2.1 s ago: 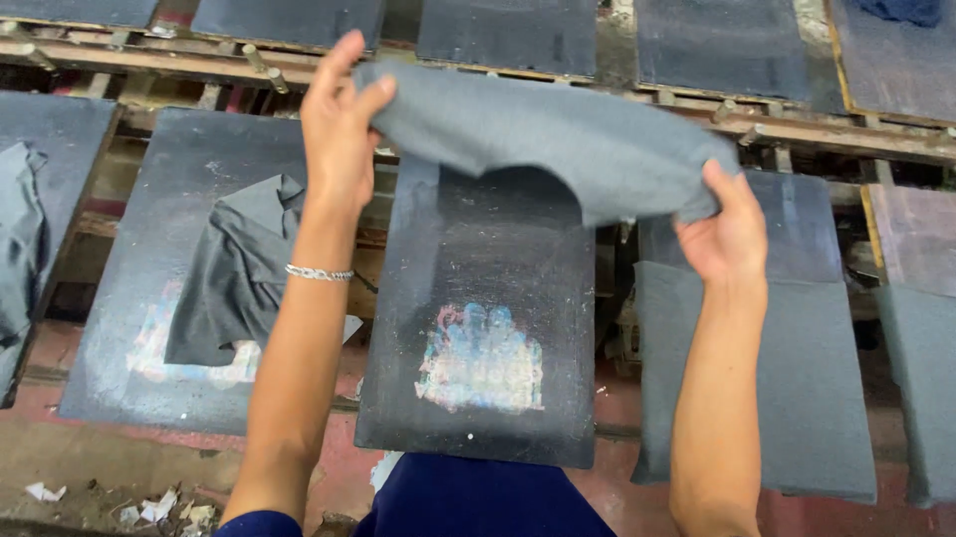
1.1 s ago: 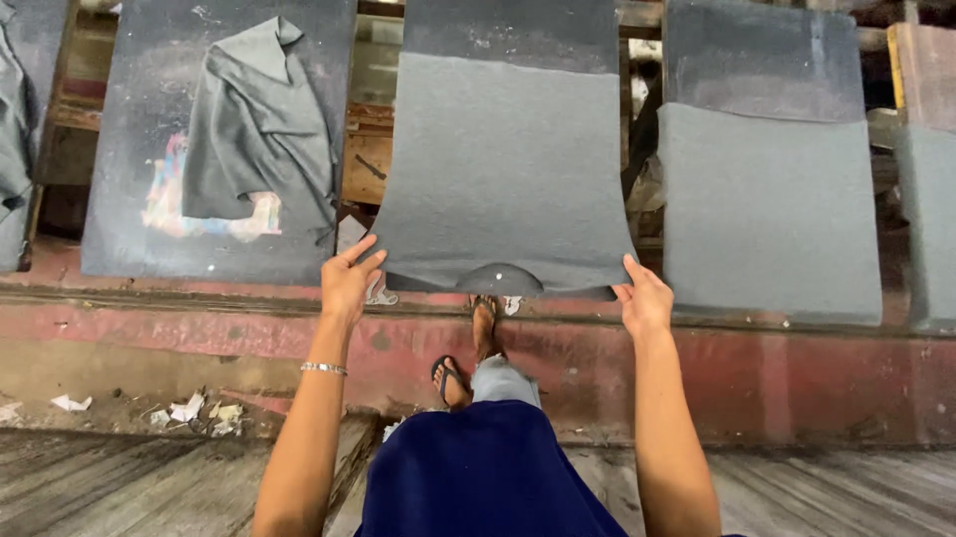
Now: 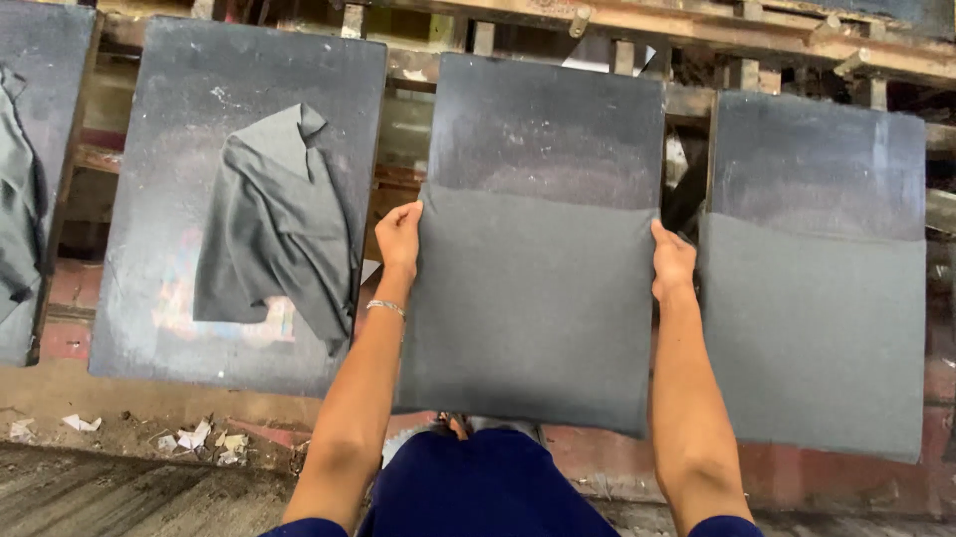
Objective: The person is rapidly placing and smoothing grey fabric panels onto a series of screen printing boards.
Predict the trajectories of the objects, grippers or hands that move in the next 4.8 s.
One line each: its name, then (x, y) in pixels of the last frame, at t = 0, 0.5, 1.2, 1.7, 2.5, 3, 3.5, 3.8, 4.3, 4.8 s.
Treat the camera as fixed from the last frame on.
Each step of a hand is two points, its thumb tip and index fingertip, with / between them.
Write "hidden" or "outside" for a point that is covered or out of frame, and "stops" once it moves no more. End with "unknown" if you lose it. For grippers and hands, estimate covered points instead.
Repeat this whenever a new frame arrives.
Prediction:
grey fabric panel: (530, 306) (532, 316) (594, 301) stops
grey fabric panel: (276, 227) (276, 227) (276, 227) (131, 302) (155, 21) (206, 170) (157, 283) (159, 287) (177, 263) (204, 251)
left hand: (422, 203)/(420, 202) (453, 214)/(448, 197) (210, 288)/(176, 277) outside outside (85, 246)/(75, 233) (39, 362)/(31, 348) (64, 371)/(56, 358) (50, 213)/(67, 218) (85, 139)/(85, 142)
right hand: (650, 217)/(649, 226) (595, 237)/(631, 214) (326, 309)/(364, 301) (289, 287)/(267, 311) (336, 101)/(353, 93) (348, 289)/(372, 285) (325, 391)/(337, 397) (321, 402)/(331, 412) (335, 262)/(348, 272) (396, 179)/(398, 188)

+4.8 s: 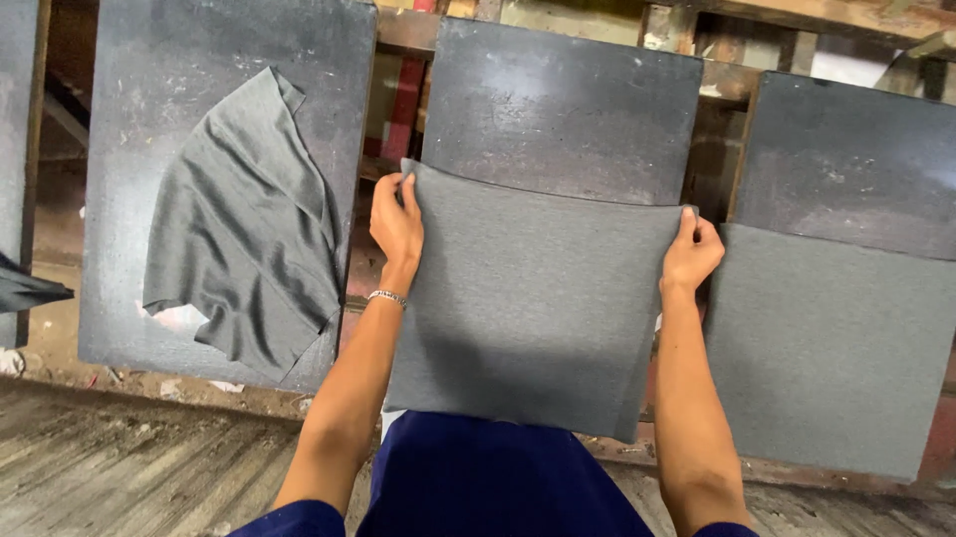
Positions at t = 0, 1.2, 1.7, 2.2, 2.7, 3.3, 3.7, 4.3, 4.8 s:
grey fabric panel: (535, 301) (572, 298) stops
grey fabric panel: (246, 227) (244, 236) (175, 288) outside (194, 39) (183, 163) (174, 248) (215, 258) (229, 265)
left hand: (409, 177)/(403, 178) (112, 299)/(119, 296) outside outside (14, 112)/(12, 94) (13, 265)/(10, 244) (17, 356)/(10, 334) (78, 372)/(67, 350) (86, 130)/(93, 131)
right hand: (687, 214)/(683, 222) (233, 341)/(237, 333) (204, 361)/(224, 320) outside (329, 154)/(361, 134) (302, 297)/(334, 284) (311, 385)/(339, 373) (319, 410)/(341, 400) (334, 170)/(354, 158)

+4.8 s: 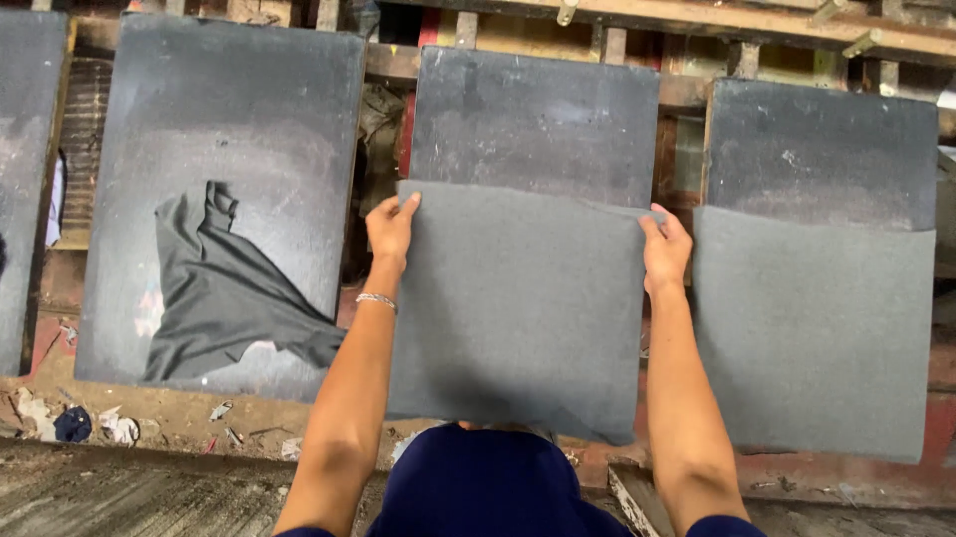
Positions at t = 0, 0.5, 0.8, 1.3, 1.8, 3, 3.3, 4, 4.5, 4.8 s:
grey fabric panel: (520, 309) (523, 313) (533, 302) (565, 298) stops
grey fabric panel: (227, 291) (227, 291) (227, 291) (227, 291) (186, 333) (121, 83) (190, 185) (157, 297) (161, 277) (198, 268)
left hand: (420, 192)/(413, 193) (401, 177)/(398, 178) (482, 255)/(463, 218) (221, 419)/(230, 409) (84, 394)/(94, 391) outside (49, 273)/(44, 252) (25, 392)/(21, 364) (45, 373)/(42, 355) (77, 167)/(114, 180)
right hand: (641, 214)/(652, 203) (658, 197)/(658, 204) (575, 273)/(617, 257) (410, 424)/(435, 411) (294, 407)/(289, 409) (281, 168)/(293, 174) (353, 285)/(375, 287) (327, 404)/(340, 405) (323, 393)/(341, 397) (312, 184)/(345, 193)

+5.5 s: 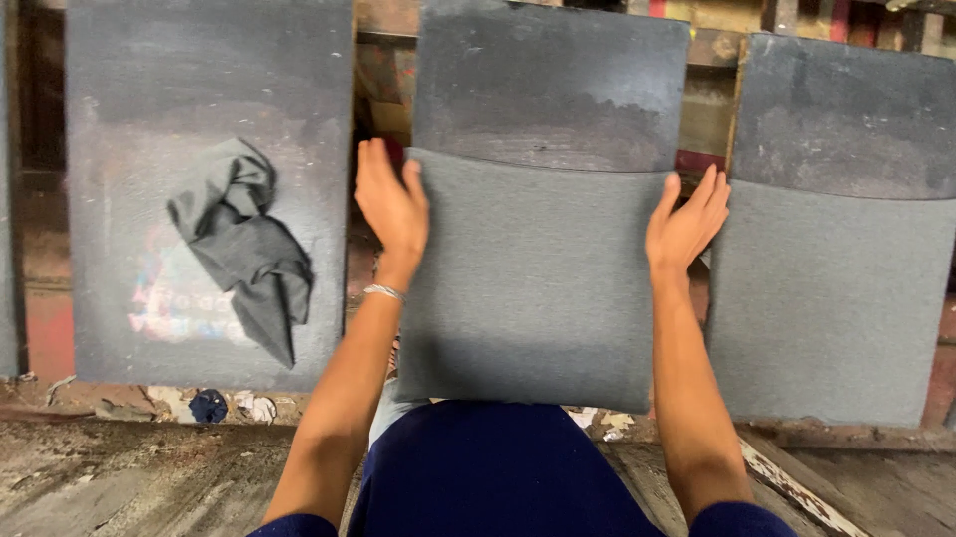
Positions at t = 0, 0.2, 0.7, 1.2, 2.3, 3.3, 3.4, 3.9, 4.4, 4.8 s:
grey fabric panel: (246, 243) (246, 243) (256, 246) (218, 255) outside (179, 201) (185, 219) (179, 281) (175, 282) (187, 268)
left hand: (411, 160)/(377, 137) (500, 302)/(496, 262) (224, 291)/(197, 268) (63, 300)/(72, 292) outside outside/(7, 305) (9, 338)/(16, 323) (27, 415)/(23, 390) (50, 401)/(37, 387) (152, 272)/(119, 228)
right hand: (673, 178)/(714, 169) (549, 275)/(593, 254) (357, 371)/(374, 358) (251, 309)/(253, 303) outside (343, 333)/(359, 319) (344, 349)/(361, 335) (341, 408)/(356, 394) (316, 406)/(341, 396) (199, 268)/(246, 244)

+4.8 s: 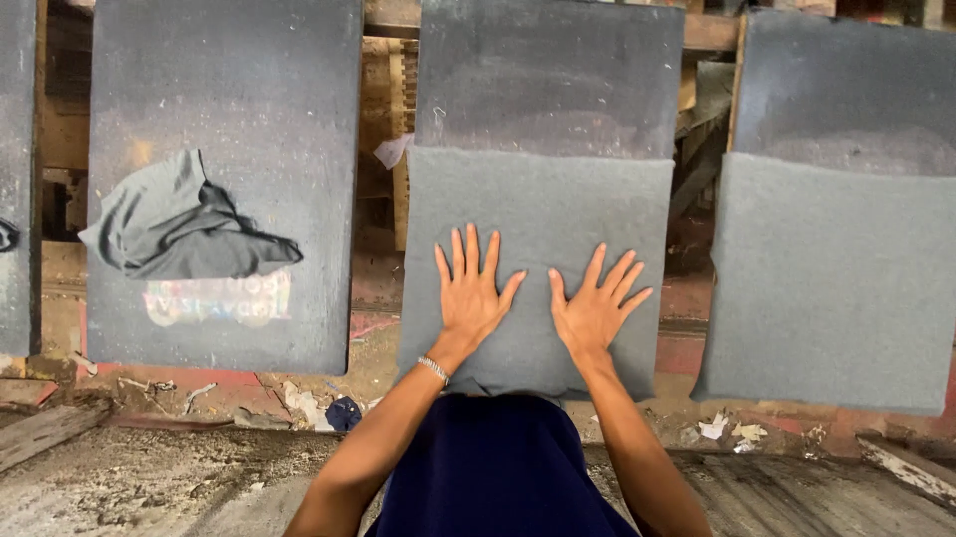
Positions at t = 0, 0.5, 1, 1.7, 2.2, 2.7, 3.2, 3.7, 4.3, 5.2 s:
grey fabric panel: (535, 272) (541, 281) (590, 270) stops
grey fabric panel: (182, 227) (182, 227) (222, 226) (168, 326) (159, 377) (21, 181) (66, 25) (205, 173) (202, 263) (245, 263)
left hand: (523, 274)/(496, 233) (489, 165)/(463, 115) (150, 258)/(153, 258) (54, 388)/(80, 361) (33, 455)/(64, 437) outside outside (70, 285)/(58, 257) (73, 388)/(58, 358) (89, 137)/(91, 138)
right hand: (553, 271)/(603, 247) (584, 142)/(635, 117) (270, 268)/(272, 247) (260, 420)/(267, 408) (245, 438)/(256, 456) (131, 90)/(140, 96) (262, 118)/(302, 119) (339, 280)/(351, 284) (353, 372)/(363, 377) (372, 149)/(380, 151)

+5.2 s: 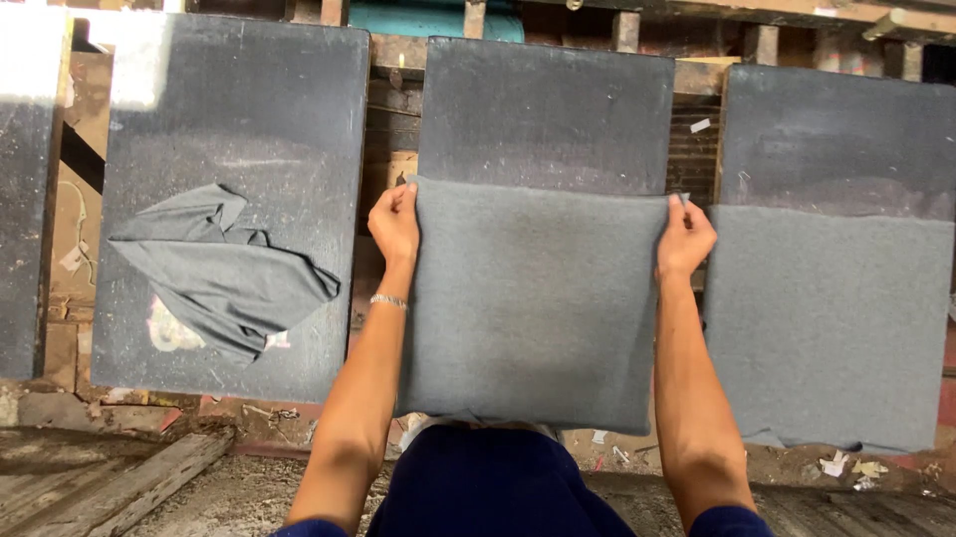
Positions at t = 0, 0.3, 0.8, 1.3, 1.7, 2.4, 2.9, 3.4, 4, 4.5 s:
grey fabric panel: (535, 303) (534, 300) (525, 295) (509, 316) stops
grey fabric panel: (224, 272) (224, 272) (224, 272) (213, 266) (139, 314) (95, 345) (42, 216) (44, 19) (192, 167) (182, 272)
left hand: (414, 184)/(409, 184) (407, 182)/(403, 180) (471, 370)/(469, 319) (233, 402)/(252, 386) (115, 417)/(160, 400) outside outside outside (56, 271)/(53, 242) (31, 382)/(30, 350)
right hand: (670, 198)/(674, 200) (665, 191)/(665, 200) (532, 343)/(580, 328) (282, 289)/(293, 287) (150, 407)/(164, 423) (209, 313)/(220, 310) (219, 92)/(207, 99) (211, 60)/(218, 42) (344, 284)/(349, 291) (344, 384)/(350, 385)

